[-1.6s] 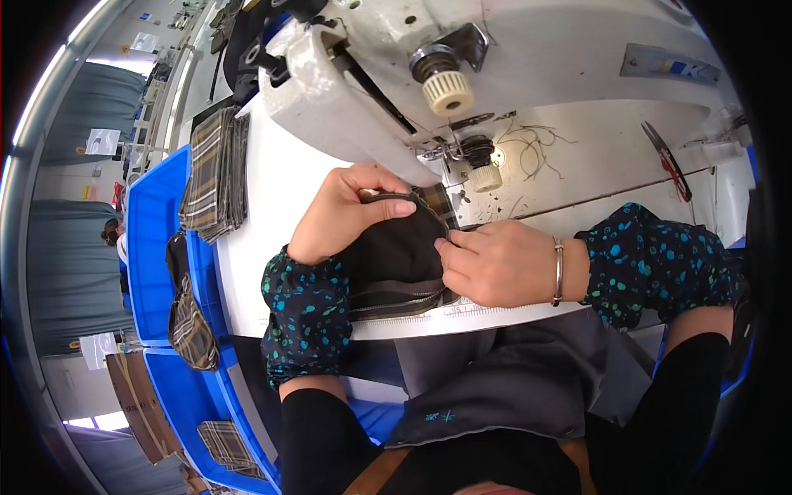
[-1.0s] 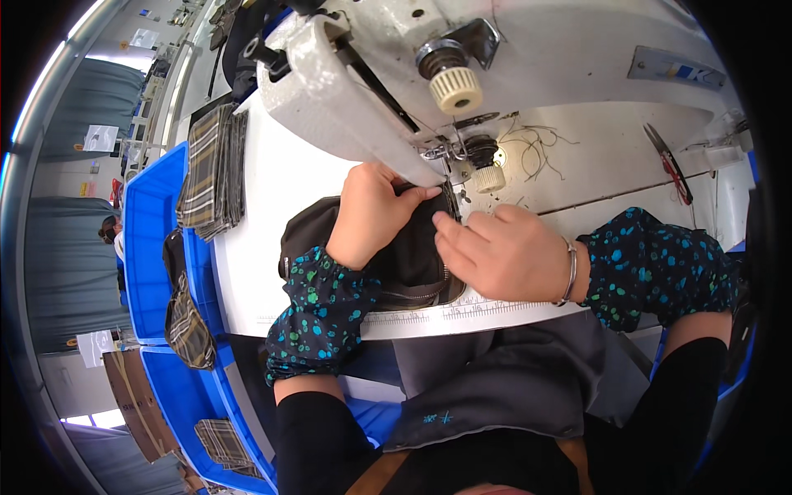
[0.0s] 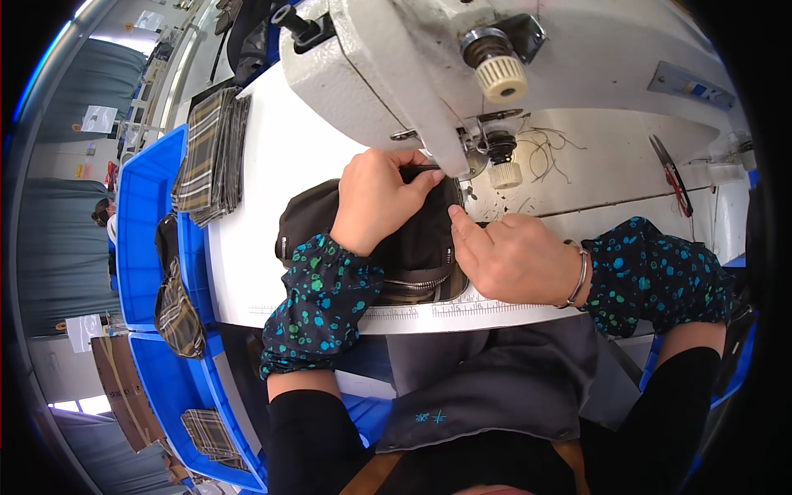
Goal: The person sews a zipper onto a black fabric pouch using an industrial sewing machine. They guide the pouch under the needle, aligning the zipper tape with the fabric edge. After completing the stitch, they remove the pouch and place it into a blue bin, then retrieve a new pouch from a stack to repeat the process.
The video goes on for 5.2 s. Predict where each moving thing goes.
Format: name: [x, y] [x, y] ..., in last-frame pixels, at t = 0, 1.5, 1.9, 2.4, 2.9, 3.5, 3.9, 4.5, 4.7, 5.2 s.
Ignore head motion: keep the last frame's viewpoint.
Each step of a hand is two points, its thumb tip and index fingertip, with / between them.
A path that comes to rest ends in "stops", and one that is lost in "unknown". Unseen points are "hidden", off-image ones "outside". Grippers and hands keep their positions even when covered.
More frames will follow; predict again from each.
black zippered fabric pouch: [391, 245] [389, 214] [366, 198] [367, 205] [362, 196] [351, 178] [357, 179] [353, 179] [357, 178] [352, 183]
left hand: [430, 177]/[413, 168] [430, 142]/[424, 129] [446, 249]/[450, 216] [455, 241]/[463, 216] [455, 216]/[463, 198] [436, 201]/[440, 182] [438, 216]/[448, 189] [435, 211]/[458, 183] [437, 217]/[453, 186] [445, 200]/[450, 175]
right hand: [473, 256]/[475, 236] [480, 220]/[484, 211] [485, 244]/[488, 227] [490, 277]/[490, 256] [486, 258]/[481, 233] [482, 225]/[474, 204] [482, 241]/[473, 220] [482, 242]/[475, 224] [481, 239]/[471, 217] [481, 214]/[485, 208]

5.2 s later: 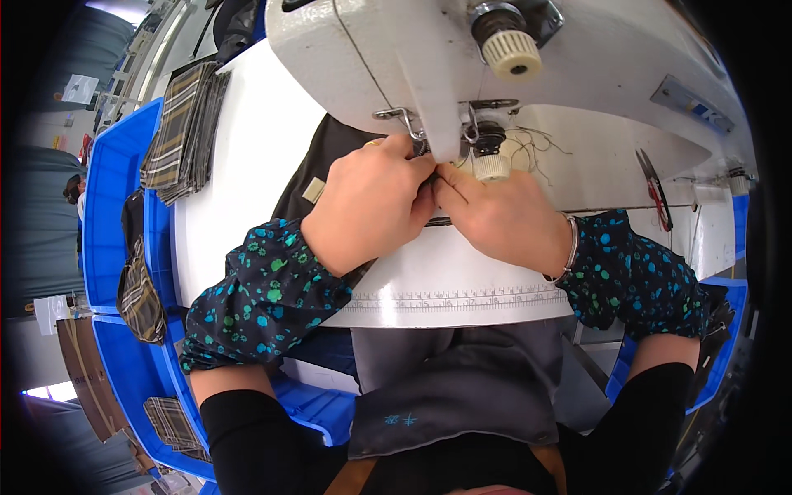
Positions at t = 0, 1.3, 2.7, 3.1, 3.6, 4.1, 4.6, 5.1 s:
black zippered fabric pouch: [324, 167] [360, 261] [376, 268] [382, 284] [378, 288] [398, 244] [385, 244] [381, 199]
left hand: [420, 192]/[427, 166] [416, 207]/[421, 172] [391, 203]/[419, 178] [401, 218]/[439, 190] [412, 237]/[434, 211] [410, 257]/[435, 239] [411, 201]/[429, 185] [401, 200]/[412, 170]
right hand: [456, 209]/[461, 203] [457, 219]/[440, 203] [448, 253]/[448, 240] [455, 250]/[454, 231] [459, 272]/[461, 251] [444, 307]/[453, 279] [438, 253]/[455, 224] [452, 209]/[449, 195]

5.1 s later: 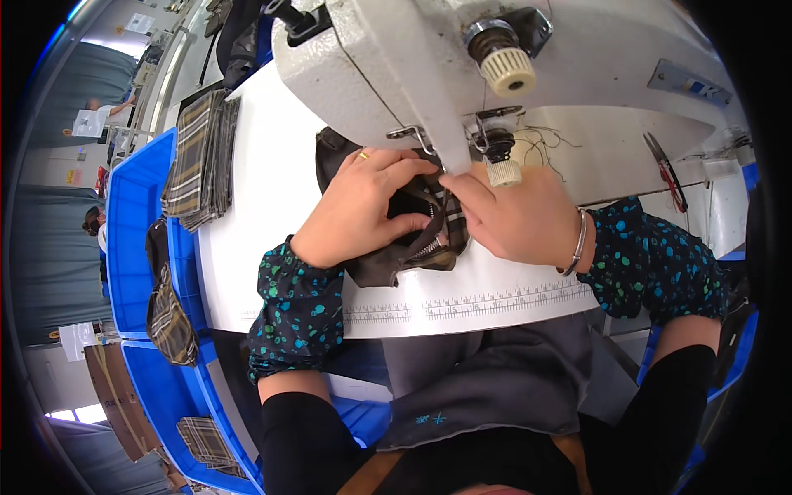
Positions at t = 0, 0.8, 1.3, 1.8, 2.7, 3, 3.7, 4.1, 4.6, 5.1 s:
black zippered fabric pouch: [402, 210] [357, 179] [369, 181] [373, 183] [347, 150] [349, 146] [354, 155] [346, 184] [341, 184] [350, 199]
left hand: [422, 209]/[429, 179] [439, 256]/[449, 241] [432, 225]/[446, 212] [438, 256]/[455, 242] [435, 200]/[449, 188] [432, 208]/[442, 184] [425, 201]/[446, 176] [442, 209]/[444, 172] [413, 195]/[433, 168] [425, 220]/[446, 193]
right hand: [472, 213]/[467, 200] [482, 251]/[482, 246] [491, 232]/[493, 230] [490, 264]/[491, 253] [479, 223]/[456, 194] [479, 221]/[459, 194] [475, 215]/[466, 194] [475, 205]/[479, 199] [463, 243]/[448, 221] [475, 250]/[466, 233]

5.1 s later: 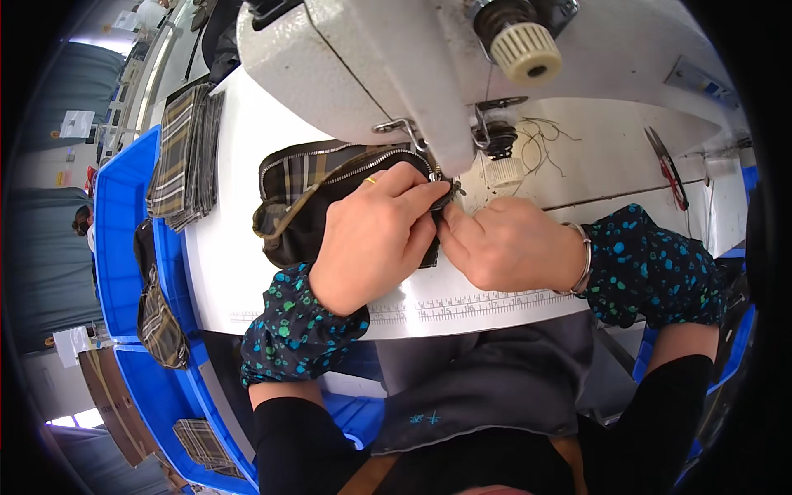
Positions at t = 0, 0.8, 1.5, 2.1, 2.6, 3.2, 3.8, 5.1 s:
black zippered fabric pouch: [337, 196] [344, 194] [343, 194] [338, 187] [335, 186] [334, 192] [337, 193] [322, 180]
left hand: [417, 217]/[438, 188] [404, 225]/[442, 187] [422, 231]/[443, 186] [425, 204]/[442, 168] [428, 194]/[439, 172] [431, 211]/[437, 185] [431, 219]/[443, 191] [420, 184]/[438, 157]
right hand: [469, 247]/[460, 229] [469, 239]/[473, 227] [476, 248]/[463, 219] [477, 223]/[460, 200] [475, 219]/[461, 198] [476, 236]/[462, 209] [469, 249]/[465, 224] [471, 237]/[456, 206]

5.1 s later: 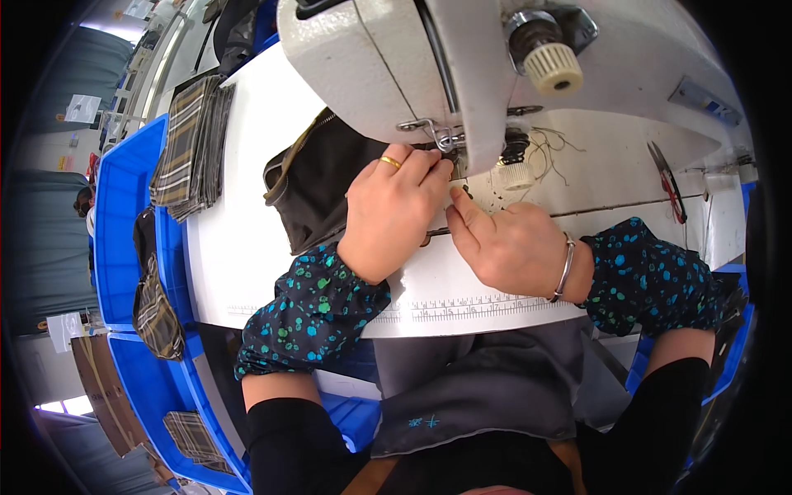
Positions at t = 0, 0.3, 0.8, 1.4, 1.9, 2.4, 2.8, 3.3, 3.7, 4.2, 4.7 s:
black zippered fabric pouch: [332, 177] [329, 174] [379, 248] [409, 280] [400, 254] [401, 251] [397, 232] [397, 222] [394, 219] [383, 179] [390, 179]
left hand: [428, 186]/[447, 161] [421, 179]/[445, 154] [422, 201]/[441, 161] [411, 212]/[431, 176] [441, 226]/[451, 191] [455, 221]/[456, 196] [447, 240]/[453, 202] [450, 260]/[455, 228] [452, 260]/[460, 230] [448, 195]/[446, 173] [431, 257]/[449, 201]
right hand: [474, 241]/[462, 209] [473, 239]/[462, 211] [459, 245]/[450, 222] [466, 283]/[462, 257] [477, 288]/[470, 257] [484, 280]/[477, 248] [481, 274]/[474, 247] [478, 305]/[479, 278] [483, 306]/[485, 282] [476, 238]/[474, 217] [479, 248]/[469, 231]

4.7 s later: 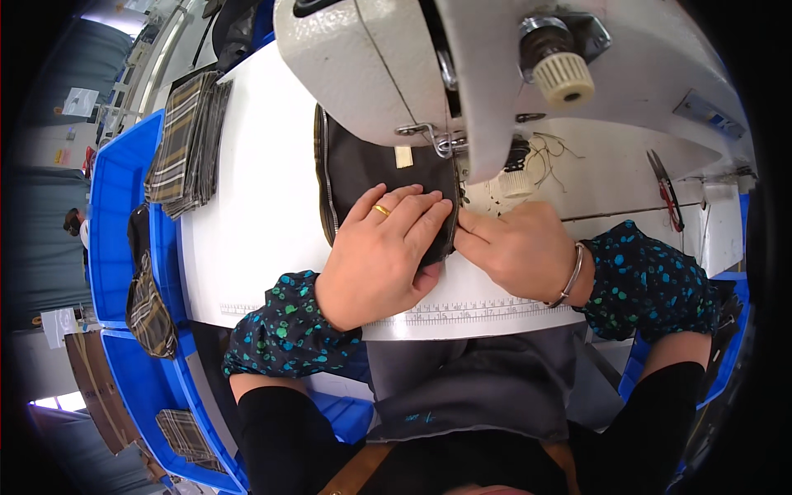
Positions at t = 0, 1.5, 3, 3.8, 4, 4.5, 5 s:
black zippered fabric pouch: [386, 179] [382, 175] [375, 161] [367, 152] [351, 136] [307, 118] [340, 254]
left hand: [426, 259]/[446, 203] [407, 246]/[428, 223] [422, 204]/[443, 194] [410, 211]/[436, 183] [405, 181]/[436, 155] [322, 169]/[330, 140] [322, 324]/[317, 276]
right hand: [475, 251]/[465, 234] [461, 258]/[462, 227] [478, 286]/[484, 284] [475, 284]/[483, 282] [475, 281]/[483, 279] [475, 269]/[480, 269] [453, 266]/[446, 268]

